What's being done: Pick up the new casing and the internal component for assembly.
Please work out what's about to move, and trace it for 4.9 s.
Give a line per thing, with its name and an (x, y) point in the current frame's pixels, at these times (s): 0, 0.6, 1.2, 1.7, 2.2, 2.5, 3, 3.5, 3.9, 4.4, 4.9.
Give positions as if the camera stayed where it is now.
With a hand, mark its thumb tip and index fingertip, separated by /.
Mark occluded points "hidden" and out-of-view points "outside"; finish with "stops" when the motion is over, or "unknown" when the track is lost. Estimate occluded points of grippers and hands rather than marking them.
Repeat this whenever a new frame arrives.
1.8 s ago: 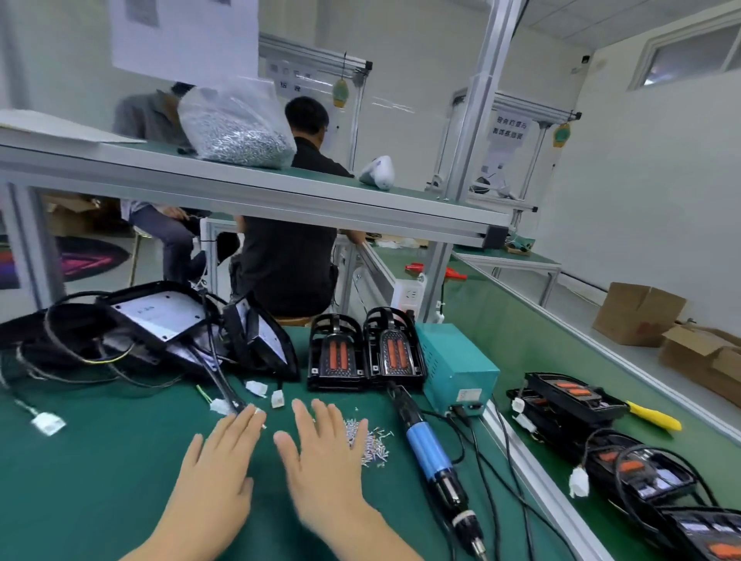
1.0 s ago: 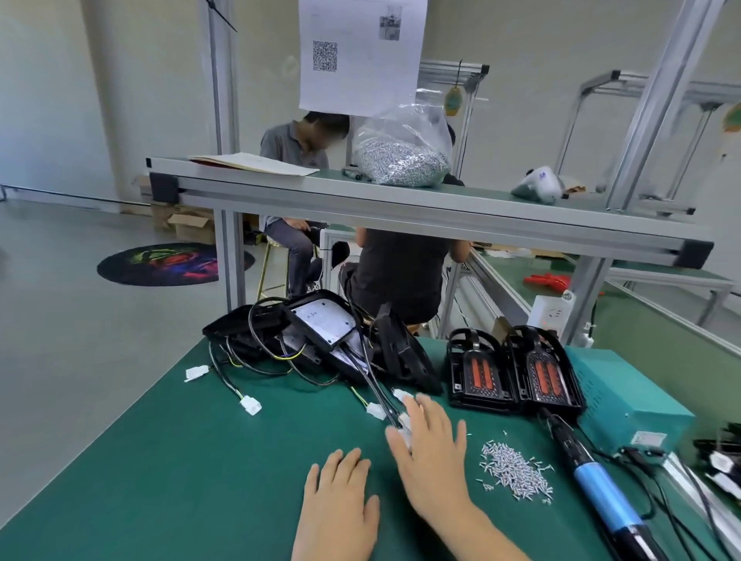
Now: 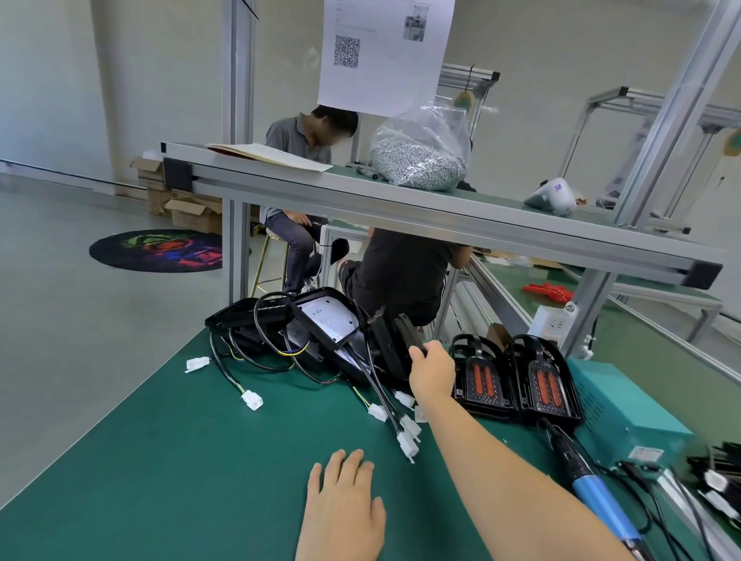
black casing with white LED board and long cable: (409, 340) (441, 336) (449, 330) (452, 310) (429, 373) (355, 452) (358, 494) stops
black casing with white LED board: (381, 344) (381, 344) (381, 344) (381, 344) (381, 344) (381, 344) (381, 344) (381, 344) (412, 362) (422, 360) (411, 370)
left hand: (380, 485)/(373, 442) (378, 483)/(374, 441) (379, 402)/(379, 375) (371, 357)/(380, 354) (333, 402)/(352, 389) (281, 469)/(290, 469) (263, 452)/(279, 434) (319, 379)/(307, 367) (319, 368)/(321, 377) (241, 384)/(257, 375) (238, 425)/(235, 408)
right hand: (418, 348)/(420, 353) (454, 355)/(454, 359) (471, 355)/(468, 363) (501, 348)/(493, 355) (474, 433)/(468, 424) (409, 508)/(407, 494) outside (422, 399)/(418, 389) (420, 389)/(427, 392) (431, 379)/(436, 385) (424, 396)/(419, 383)

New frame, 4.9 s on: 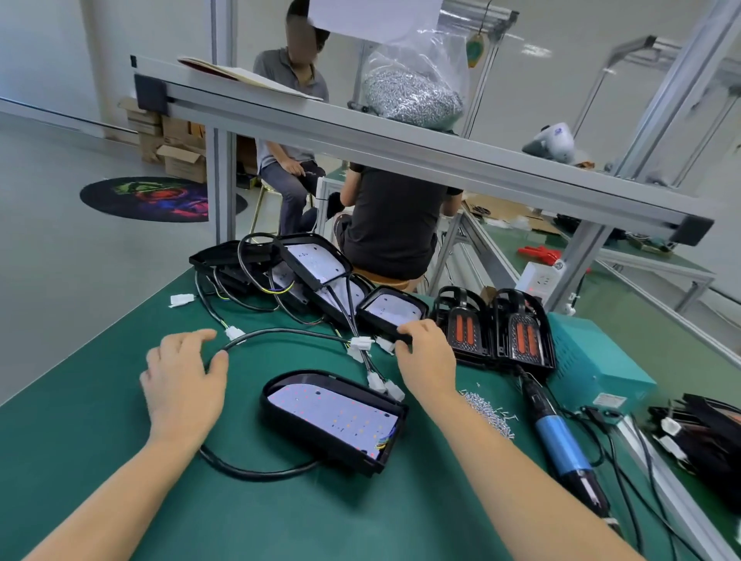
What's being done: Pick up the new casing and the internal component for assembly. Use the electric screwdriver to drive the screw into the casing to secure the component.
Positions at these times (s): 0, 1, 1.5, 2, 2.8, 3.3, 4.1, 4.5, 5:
black casing with white LED board and long cable: (333, 419) (333, 411) (336, 413) (338, 410) (326, 415) (328, 423) (371, 422) stops
black insert with two orange strips: (463, 325) (461, 324) (460, 319) (460, 289) (339, 411) (339, 424) (384, 422) stops
blue and black electric screwdriver: (562, 445) (562, 445) (562, 445) (562, 445) (562, 445) (562, 445) (562, 445) (583, 441) (584, 434)
left hand: (217, 353)/(215, 338) (288, 381)/(291, 366) (276, 365)/(290, 366) (274, 359)/(300, 366) (272, 357)/(309, 361) (291, 365)/(318, 366) (331, 363)/(343, 341) (444, 356)/(448, 364) (442, 379)/(444, 380)
right hand: (403, 338)/(400, 327) (451, 345)/(473, 331) (444, 334)/(476, 330) (442, 311)/(472, 302) (338, 453)/(352, 380) (339, 468)/(355, 413) (509, 410)/(512, 385) (534, 433)/(556, 426) (534, 434)/(554, 428)

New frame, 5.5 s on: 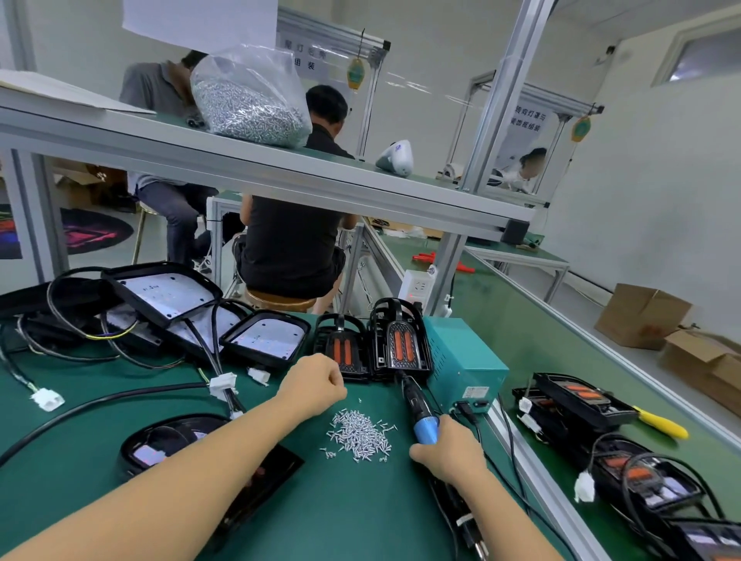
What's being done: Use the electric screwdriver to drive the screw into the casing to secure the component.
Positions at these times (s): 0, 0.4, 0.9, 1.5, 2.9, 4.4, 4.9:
black casing with white LED board and long cable: (208, 468) (208, 468) (208, 468) (208, 468) (212, 480) (190, 516) (200, 512)
black insert with two orange strips: (230, 473) (230, 473) (230, 473) (230, 473) (226, 474) (212, 509) (221, 505)
blue and black electric screwdriver: (431, 440) (468, 391) (450, 357) (401, 357) (364, 373) (279, 375) (256, 381)
small silver screw: hidden hidden (248, 441) (252, 420) (232, 432) (184, 444) (169, 450)
left hand: (334, 387)/(339, 395) (311, 388)/(312, 378) (269, 413)/(276, 414) (253, 428)/(260, 423) (207, 430)/(181, 434) (188, 455)/(198, 432) (193, 456)/(195, 436)
right hand: (413, 448)/(434, 438) (440, 374)/(442, 352) (451, 306)/(460, 291) (401, 309)/(415, 290) (360, 337)/(381, 311) (279, 341)/(296, 323) (263, 349)/(271, 320)

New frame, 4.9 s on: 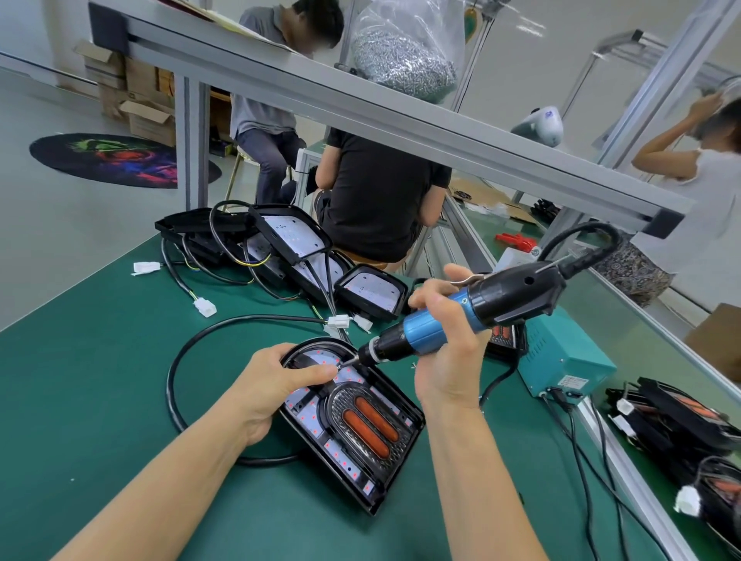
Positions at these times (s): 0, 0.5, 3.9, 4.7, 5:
black casing with white LED board and long cable: (351, 423) (348, 420) (350, 397) stops
black insert with two orange strips: (362, 422) (360, 419) (363, 395) stops
blue and black electric screwdriver: (440, 323) (426, 326) (622, 462) (556, 393) (545, 379)
small silver screw: hidden hidden (424, 377) (384, 373) (410, 381)
left hand: (339, 377)/(330, 361) (329, 376)/(321, 368) (417, 385)/(427, 381) (376, 380)/(386, 374) (379, 361)/(389, 370)
right hand: (422, 297)/(440, 272) (397, 299)/(424, 294) (617, 418)/(663, 428) (552, 348)/(589, 346) (537, 339)/(573, 336)

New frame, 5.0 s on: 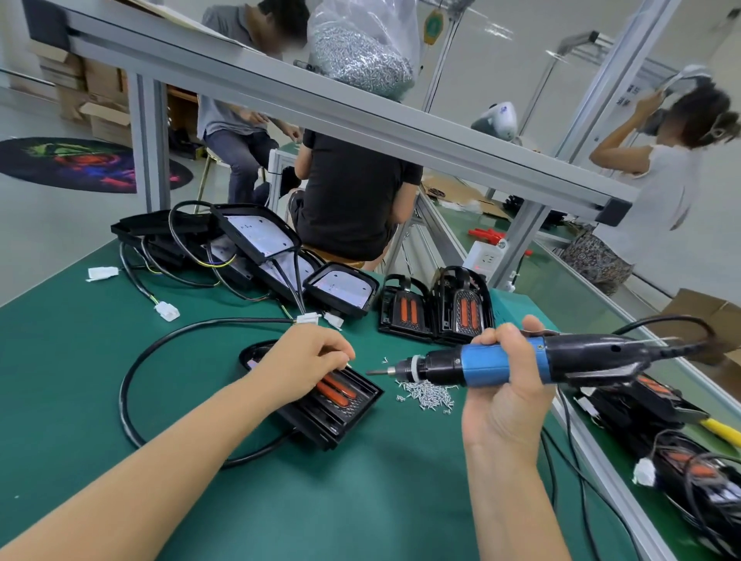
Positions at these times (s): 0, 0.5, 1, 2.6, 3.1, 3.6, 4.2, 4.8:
blue and black electric screwdriver: (500, 363) (467, 360) (463, 357) (549, 396) (554, 395) (568, 397) (555, 366) (503, 349)
small silver screw: (373, 372) (366, 390) hidden hidden hidden hidden hidden hidden
small silver screw: hidden hidden hidden hidden hidden hidden (376, 358) (343, 357)
left hand: (346, 356)/(355, 364) (335, 370)/(334, 381) (342, 360)/(341, 368) (388, 376)/(397, 388) (391, 384)/(399, 390) (413, 365)/(420, 369) (371, 363)/(380, 360) (340, 365)/(346, 370)
right hand: (492, 324)/(524, 320) (455, 330)/(482, 321) (449, 327)/(465, 329) (543, 362)/(558, 352) (544, 356)/(579, 354) (566, 361)/(598, 357) (562, 328)/(585, 321) (502, 307)/(530, 301)

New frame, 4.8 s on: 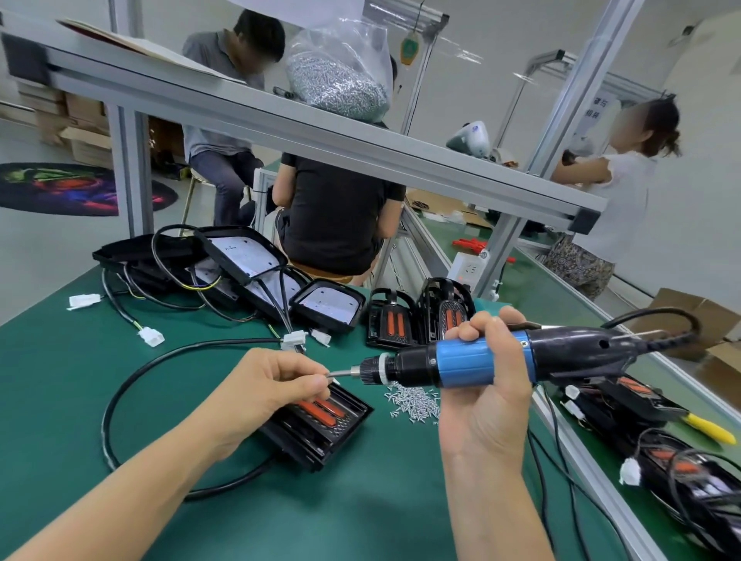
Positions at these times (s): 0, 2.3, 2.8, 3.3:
blue and black electric screwdriver: (480, 360) hidden (503, 414) (514, 419)
left hand: (326, 383)/(332, 388) (266, 355)/(267, 366) (385, 373)/(385, 382) (371, 388)/(380, 395)

